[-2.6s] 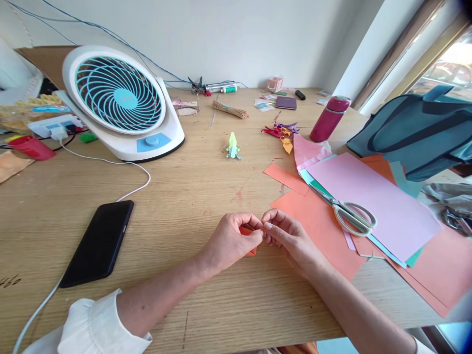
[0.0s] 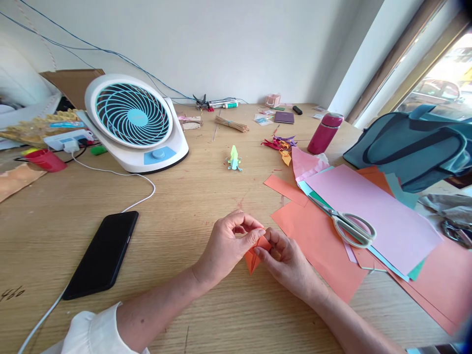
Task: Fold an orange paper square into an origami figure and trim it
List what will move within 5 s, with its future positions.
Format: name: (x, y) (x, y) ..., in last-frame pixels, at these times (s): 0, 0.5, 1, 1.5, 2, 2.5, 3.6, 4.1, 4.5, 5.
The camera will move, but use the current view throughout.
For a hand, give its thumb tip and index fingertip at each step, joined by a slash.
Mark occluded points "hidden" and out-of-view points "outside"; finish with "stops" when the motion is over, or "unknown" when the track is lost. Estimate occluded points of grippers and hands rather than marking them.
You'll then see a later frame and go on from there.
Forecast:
orange folded origami paper: (254, 255) (255, 254) (257, 249) (256, 248) (274, 244) (262, 238) (256, 243) (260, 248) stops
left hand: (263, 230)/(262, 234) (262, 229)/(256, 238) (251, 211)/(261, 226) (256, 222)/(253, 230) (271, 232)/(273, 230) (255, 229)/(247, 235) (262, 238)/(253, 242) (262, 244)/(250, 248) stops
right hand: (255, 248)/(261, 254) (254, 250)/(263, 257) (257, 244)/(263, 251) (256, 246)/(262, 255) (270, 233)/(268, 252) (271, 227)/(262, 238) (265, 230)/(265, 240) (273, 228)/(269, 222) (271, 230)/(268, 226) (272, 229)/(270, 230)

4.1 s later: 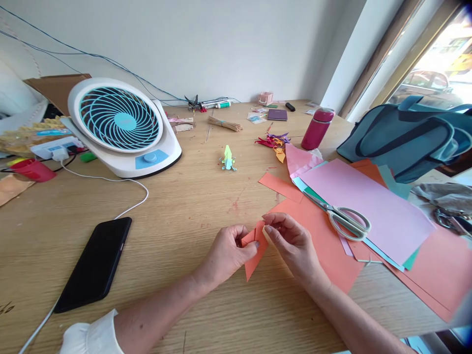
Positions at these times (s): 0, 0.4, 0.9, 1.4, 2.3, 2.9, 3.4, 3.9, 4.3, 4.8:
orange folded origami paper: (255, 248) (256, 248) (256, 248) (256, 249) (250, 234) (252, 230) (252, 228) (250, 219) (248, 217) (252, 213)
left hand: (258, 243)/(245, 248) (257, 245)/(245, 249) (259, 247)/(246, 251) (258, 249)/(246, 253) (255, 229)/(248, 234) (259, 231)/(252, 236) (258, 230)/(249, 238) (256, 228)/(250, 236) (258, 230)/(251, 239) (259, 231)/(249, 240)
right hand: (267, 227)/(264, 221) (265, 229)/(262, 225) (266, 228)/(264, 229) (266, 226)/(267, 234) (262, 229)/(255, 234) (252, 239)/(253, 251) (250, 241)/(253, 254) stops

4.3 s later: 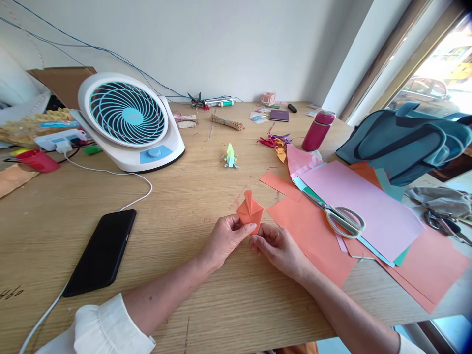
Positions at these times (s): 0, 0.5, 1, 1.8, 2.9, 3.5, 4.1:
orange folded origami paper: (250, 212) (254, 209) (258, 210) (268, 215) (258, 224) stops
left hand: (259, 224)/(252, 233) (261, 225)/(250, 234) (262, 226)/(253, 238) (260, 227)/(254, 217) (256, 232)/(264, 216) (252, 229)/(261, 208) (249, 229)/(255, 208)
right hand: (251, 237)/(255, 249) (250, 236)/(257, 247) (264, 222)/(260, 233) (265, 221)/(266, 232) (259, 223)/(256, 223) (261, 226)/(259, 225) (266, 221)/(263, 216)

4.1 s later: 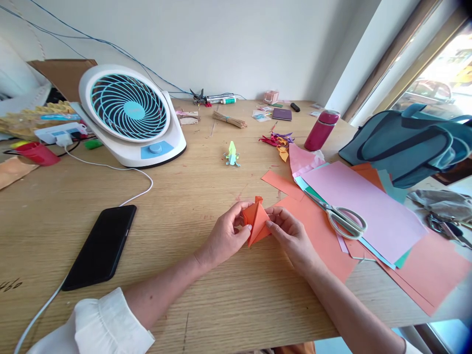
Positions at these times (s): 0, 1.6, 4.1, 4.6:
orange folded origami paper: (257, 221) (254, 222) hidden (253, 210)
left hand: (250, 227)/(256, 206) (250, 218)/(245, 227) unknown
right hand: (267, 219)/(264, 215) (256, 230)/(254, 222) (218, 198)/(215, 198) (259, 204)/(249, 204)

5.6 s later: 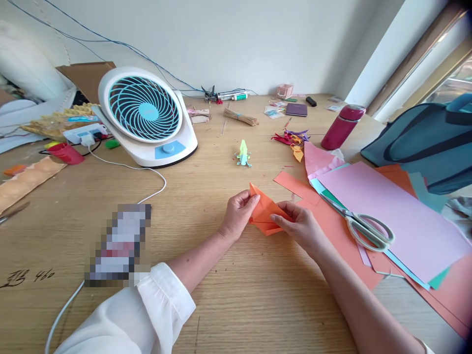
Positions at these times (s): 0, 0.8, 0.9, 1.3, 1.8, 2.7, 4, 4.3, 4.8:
orange folded origami paper: (265, 211) (263, 215) (262, 215) (258, 223) (251, 240) (259, 225) (267, 215) (267, 211) (274, 212)
left hand: (262, 196)/(257, 206) (259, 192)/(264, 195) (260, 192)/(264, 195) (262, 189)/(267, 194) (269, 216)/(281, 197) (272, 212)/(266, 215) (274, 220)/(271, 221) (273, 218)/(275, 214) (273, 214)/(284, 210)
right hand: (270, 215)/(270, 214) (268, 223)/(278, 229) (267, 224)/(278, 230) (277, 207)/(272, 212) (278, 213)/(267, 208) (283, 215)/(277, 216) (290, 208)/(287, 212) (292, 208)/(288, 203) (292, 209)/(285, 202)

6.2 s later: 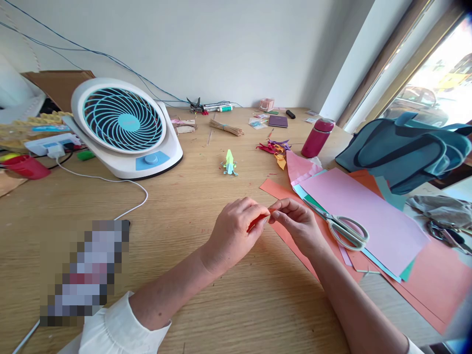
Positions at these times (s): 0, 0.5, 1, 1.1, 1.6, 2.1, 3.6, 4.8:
orange folded origami paper: (257, 221) (255, 221) (254, 221) (254, 221) (255, 218) (261, 221) (257, 232) (251, 232)
right hand: (274, 213)/(272, 211) (273, 213)/(271, 211) (273, 213)/(272, 213) (274, 214)/(272, 212) (272, 214)/(272, 215) (271, 214)/(270, 215) (265, 214)/(260, 213) (259, 223)/(259, 223)

